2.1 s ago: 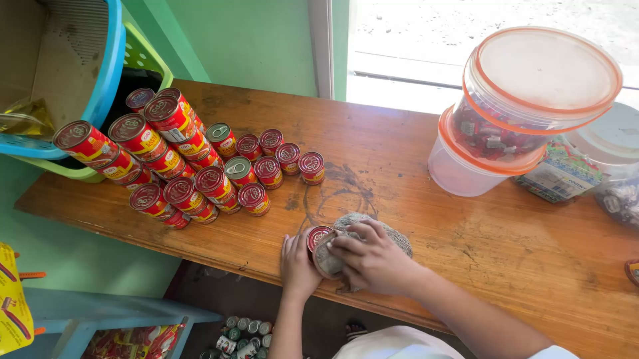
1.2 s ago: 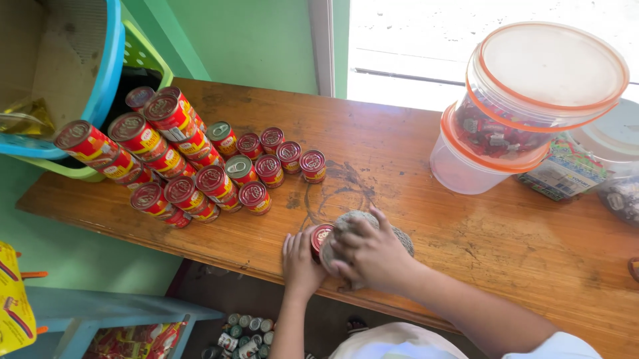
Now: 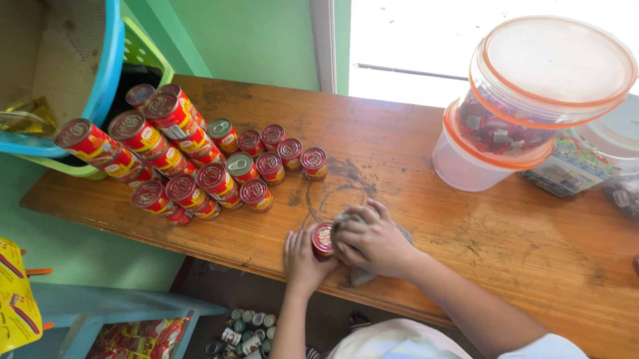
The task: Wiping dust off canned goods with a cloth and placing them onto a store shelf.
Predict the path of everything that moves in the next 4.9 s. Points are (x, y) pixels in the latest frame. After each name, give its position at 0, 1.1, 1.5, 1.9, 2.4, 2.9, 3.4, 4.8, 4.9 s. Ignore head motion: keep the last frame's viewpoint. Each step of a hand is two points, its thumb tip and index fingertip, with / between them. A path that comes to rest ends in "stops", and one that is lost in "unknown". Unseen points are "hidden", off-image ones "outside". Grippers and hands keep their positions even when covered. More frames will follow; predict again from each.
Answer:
red and yellow can: (323, 240) (321, 238) (321, 238) (322, 239) (323, 244) (321, 237) (319, 231) (305, 228) (292, 229)
left hand: (338, 260)/(319, 226) (338, 259)/(318, 223) (335, 256)/(318, 224) (336, 256)/(317, 226) (336, 258)/(319, 225) (336, 256)/(317, 226) (331, 254)/(314, 226) (318, 244)/(301, 217) (297, 239)/(292, 217)
right hand: (341, 247)/(339, 239) (345, 249)/(335, 242) (348, 250)/(334, 241) (350, 243)/(339, 238) (338, 236)/(318, 233) (338, 242)/(314, 237) (326, 261)/(311, 255) (337, 235)/(326, 205) (314, 262)/(309, 230)

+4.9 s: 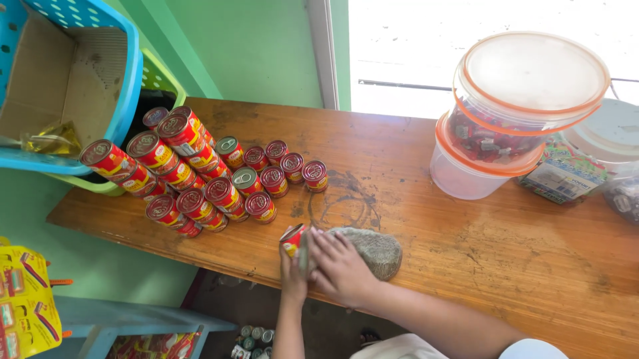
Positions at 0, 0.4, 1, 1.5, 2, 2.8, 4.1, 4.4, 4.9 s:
red and yellow can: (294, 242) (279, 247) (284, 257) (290, 257) (289, 250) (318, 241) (307, 227) (318, 240) (310, 235)
gray-brown cloth: (361, 253) (347, 254) (345, 260) (345, 257) (339, 253) (356, 226) (377, 228) stops
left hand: (298, 252)/(294, 231) (290, 252)/(288, 232) (293, 261)/(288, 243) (296, 264)/(287, 243) (285, 258)/(283, 238) (302, 235)/(310, 220) (294, 231)/(305, 218) (307, 237)/(313, 220) (294, 237)/(306, 220)
right hand: (313, 273)/(308, 242) (299, 282)/(289, 250) (308, 269)/(288, 243) (308, 268)/(301, 238) (302, 260)/(295, 237) (324, 213)/(314, 194) (324, 241)/(326, 207) (331, 211)/(328, 197) (330, 244)/(329, 208)

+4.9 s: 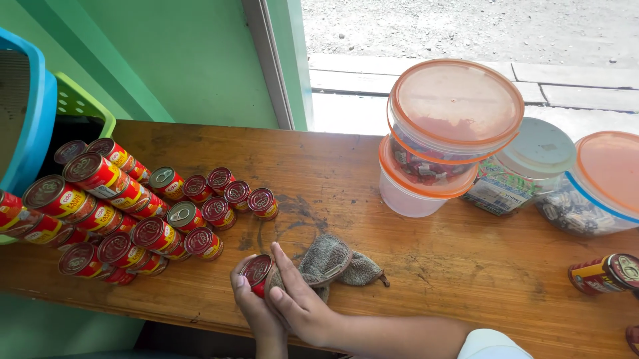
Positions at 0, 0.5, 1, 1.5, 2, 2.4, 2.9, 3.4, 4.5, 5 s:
red and yellow can: (260, 275) (280, 293) (262, 277) (269, 299) (264, 302) (270, 300) (285, 299) (286, 304) (281, 302) (278, 299)
gray-brown cloth: (327, 267) (334, 267) (328, 267) (329, 270) (324, 275) (325, 276) (334, 273) (335, 272) (337, 288) (339, 287)
left hand: (240, 281)/(255, 258) (264, 286)/(273, 263) (251, 281)/(247, 255) (232, 292)/(260, 275) (227, 294)/(268, 274) (219, 290)/(252, 286) (257, 290)/(283, 277) (257, 287)/(282, 272) (251, 292)/(273, 287) (249, 285)/(274, 278)
right hand: (274, 292)/(275, 248) (282, 256)/(282, 226) (274, 300)/(279, 247) (274, 283)/(278, 241) (267, 306)/(272, 246) (274, 291)/(269, 249) (297, 259)/(276, 229) (294, 255)/(271, 229) (278, 266)/(271, 228) (281, 262)/(275, 225)

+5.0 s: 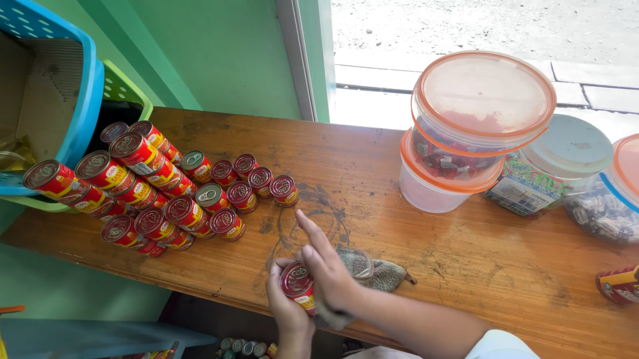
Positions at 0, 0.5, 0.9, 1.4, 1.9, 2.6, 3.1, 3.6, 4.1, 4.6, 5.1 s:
red and yellow can: (299, 285) (316, 288) (291, 272) (283, 282) (273, 281) (274, 277) (273, 282) (270, 281) (266, 285) (261, 286) (263, 292)
gray-brown cloth: (359, 277) (354, 286) (341, 292) (333, 302) (324, 301) (349, 287) (355, 286) (357, 288) (356, 286) (353, 283) (351, 289)
left hand: (271, 270)/(296, 264) (326, 280)/(298, 243) (266, 260)/(293, 254) (256, 272)/(282, 263) (241, 278)/(273, 260) (246, 273)/(279, 260) (242, 275)/(267, 266) (238, 278)/(272, 266) (231, 283)/(261, 269) (224, 288)/(248, 272) (230, 293)/(251, 278)
right hand: (304, 249)/(299, 213) (319, 230)/(300, 209) (298, 261)/(295, 220) (297, 309)/(288, 231) (304, 271)/(284, 264) (287, 279)/(280, 270) (305, 301)/(294, 296) (288, 301)/(276, 299) (289, 297)/(287, 291) (279, 309)/(273, 302) (284, 288)/(282, 281)

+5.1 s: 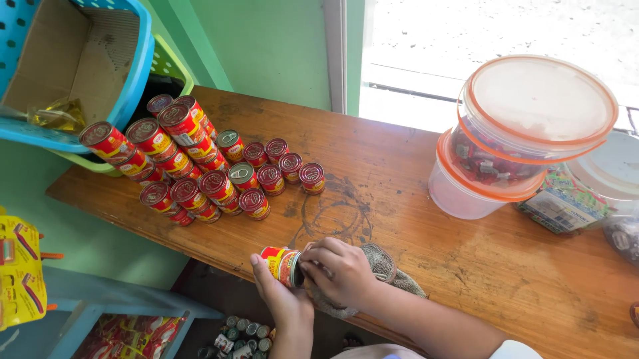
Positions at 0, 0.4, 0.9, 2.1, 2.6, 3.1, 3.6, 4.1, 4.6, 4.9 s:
red and yellow can: (283, 266) (281, 271) (285, 271) (294, 282) (302, 284) (294, 290) (293, 287) (300, 312) (297, 298) (307, 311)
gray-brown cloth: (371, 275) (375, 278) (373, 278) (360, 274) (365, 271) (363, 275) (358, 276) (337, 303) (338, 298) (344, 307)
left hand: (251, 262)/(272, 252) (248, 263)/(280, 253) (254, 264)/(286, 255) (314, 289)/(281, 256) (317, 299)/(286, 255) (270, 290)/(273, 254) (287, 286)/(274, 254) (271, 299)/(285, 266) (293, 293)/(287, 264) (282, 290)/(296, 260)
right hand: (306, 265)/(305, 257) (304, 272)/(304, 268) (300, 288)/(296, 281) (301, 292)/(291, 285) (309, 274)/(306, 267) (301, 293)/(293, 277) (302, 298)/(306, 276) (320, 309)/(317, 302) (311, 304)/(309, 298) (320, 303)/(315, 299)

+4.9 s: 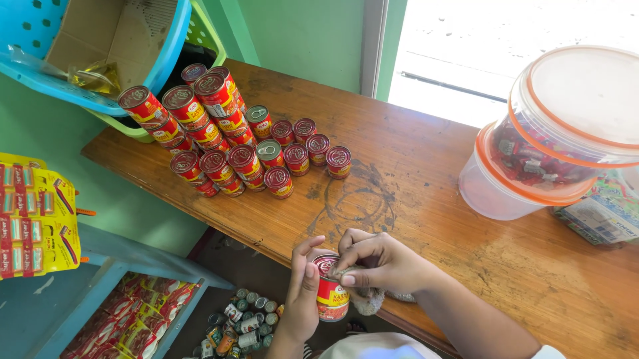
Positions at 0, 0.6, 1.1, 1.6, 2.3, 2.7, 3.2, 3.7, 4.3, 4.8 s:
red and yellow can: (330, 287) (332, 278) (326, 270) (321, 273) (320, 271) (317, 269) (315, 269) (313, 280) (312, 274) (316, 282)
gray-brown cloth: (369, 287) (369, 285) (368, 283) (366, 281) (364, 284) (362, 285) (361, 286) (358, 284) (355, 292) (361, 290)
left hand: (307, 264)/(322, 236) (319, 258)/(325, 230) (316, 255)/(315, 226) (293, 249)/(310, 225) (310, 255)/(306, 231) (311, 253)/(305, 230) (312, 262)/(303, 236) (294, 270)/(298, 239) (317, 279)/(300, 253) (292, 276)/(303, 246)
right hand: (345, 280)/(339, 276) (347, 275)/(338, 268) (340, 270)/(334, 265) (337, 262)/(338, 254) (347, 266)/(335, 261) (335, 265)/(324, 259) (343, 273)/(333, 265) (344, 268)/(328, 259) (343, 284)/(332, 280) (343, 269)/(331, 262)

